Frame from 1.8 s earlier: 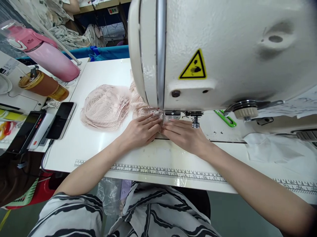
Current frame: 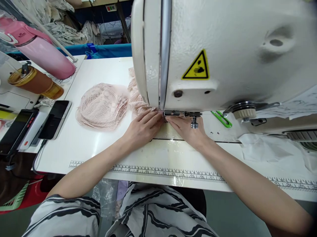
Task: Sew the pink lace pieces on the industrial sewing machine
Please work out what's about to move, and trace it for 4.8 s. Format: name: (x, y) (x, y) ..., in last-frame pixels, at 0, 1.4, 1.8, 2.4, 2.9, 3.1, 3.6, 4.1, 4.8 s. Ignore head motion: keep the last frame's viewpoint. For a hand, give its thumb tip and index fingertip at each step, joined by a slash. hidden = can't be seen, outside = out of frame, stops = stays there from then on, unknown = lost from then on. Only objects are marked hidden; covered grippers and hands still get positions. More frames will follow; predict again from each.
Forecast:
pink lace piece: (144, 109) (143, 107) (143, 106) (133, 78) (142, 104) (142, 104) (142, 104) (142, 104) hidden
pink lace piece: (102, 106) (102, 106) (102, 106) (102, 106) (108, 105) (109, 105) (17, 91) (167, 157) (157, 147)
left hand: (158, 127)/(165, 120) (159, 126)/(163, 115) (158, 126)/(162, 115) (145, 92)/(153, 88) (114, 108)/(110, 111) (110, 104)/(104, 109) outside (158, 128)/(153, 129) (159, 139)/(168, 125)
right hand: (170, 117)/(168, 117) (164, 127)/(163, 116) (169, 121)/(168, 121) (173, 120)/(172, 122) (172, 119)/(171, 121) (172, 119)/(170, 121) (172, 119)/(171, 123) (178, 116)/(170, 117) (180, 120)/(174, 125)

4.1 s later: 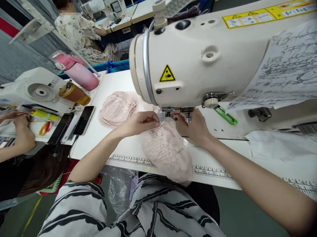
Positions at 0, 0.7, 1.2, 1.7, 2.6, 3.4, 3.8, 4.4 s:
pink lace piece: (167, 149) (161, 142) (158, 139) (157, 139) (157, 136) (158, 134) (157, 133) (157, 131)
left hand: (159, 123)/(156, 125) (162, 135)/(171, 123) (162, 133)/(169, 119) (162, 131)/(169, 120) (162, 128)/(168, 118) (163, 127)/(170, 117) (163, 127)/(169, 116) (163, 125)/(168, 120)
right hand: (179, 114)/(173, 115) (182, 118)/(177, 123) (178, 118)/(172, 120) (178, 123)/(172, 130) (178, 119)/(173, 118) unknown

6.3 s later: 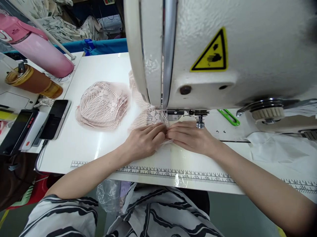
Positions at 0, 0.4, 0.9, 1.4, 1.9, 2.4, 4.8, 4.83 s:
pink lace piece: (151, 122) (151, 121) (153, 120) (149, 119) (147, 117) (146, 116) (146, 112) (145, 112)
left hand: (164, 137)/(164, 135) (161, 135)/(164, 135) (164, 134)/(169, 131) (160, 133)/(163, 132) (151, 130)/(159, 128) (154, 128)/(161, 125) (157, 127)/(163, 118) (157, 128)/(163, 118)
right hand: (171, 138)/(165, 137) (170, 137)/(166, 135) (175, 128)/(172, 128) (172, 131)/(167, 133) (166, 132)/(160, 133) (171, 126)/(165, 129) unknown

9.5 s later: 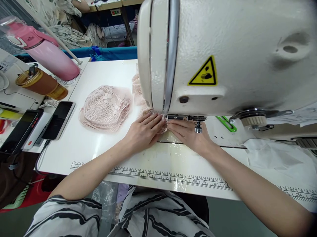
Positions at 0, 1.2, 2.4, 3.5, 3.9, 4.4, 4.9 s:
pink lace piece: (152, 115) (149, 114) (151, 113) (150, 111) (149, 109) (152, 114) hidden
left hand: (160, 131)/(166, 121) (158, 131)/(165, 124) (160, 132)/(165, 123) (161, 127)/(162, 118) (161, 127)/(162, 117) (115, 108)/(116, 107) unknown

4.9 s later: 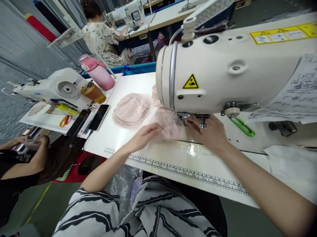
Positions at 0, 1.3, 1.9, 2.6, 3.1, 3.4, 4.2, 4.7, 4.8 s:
pink lace piece: hidden (169, 133) (168, 133) (169, 133) (167, 132) (162, 133) stops
green thread snips: (242, 126) (242, 126) (242, 126) (242, 126) (242, 126) (242, 126) (226, 124) (225, 127) (222, 127)

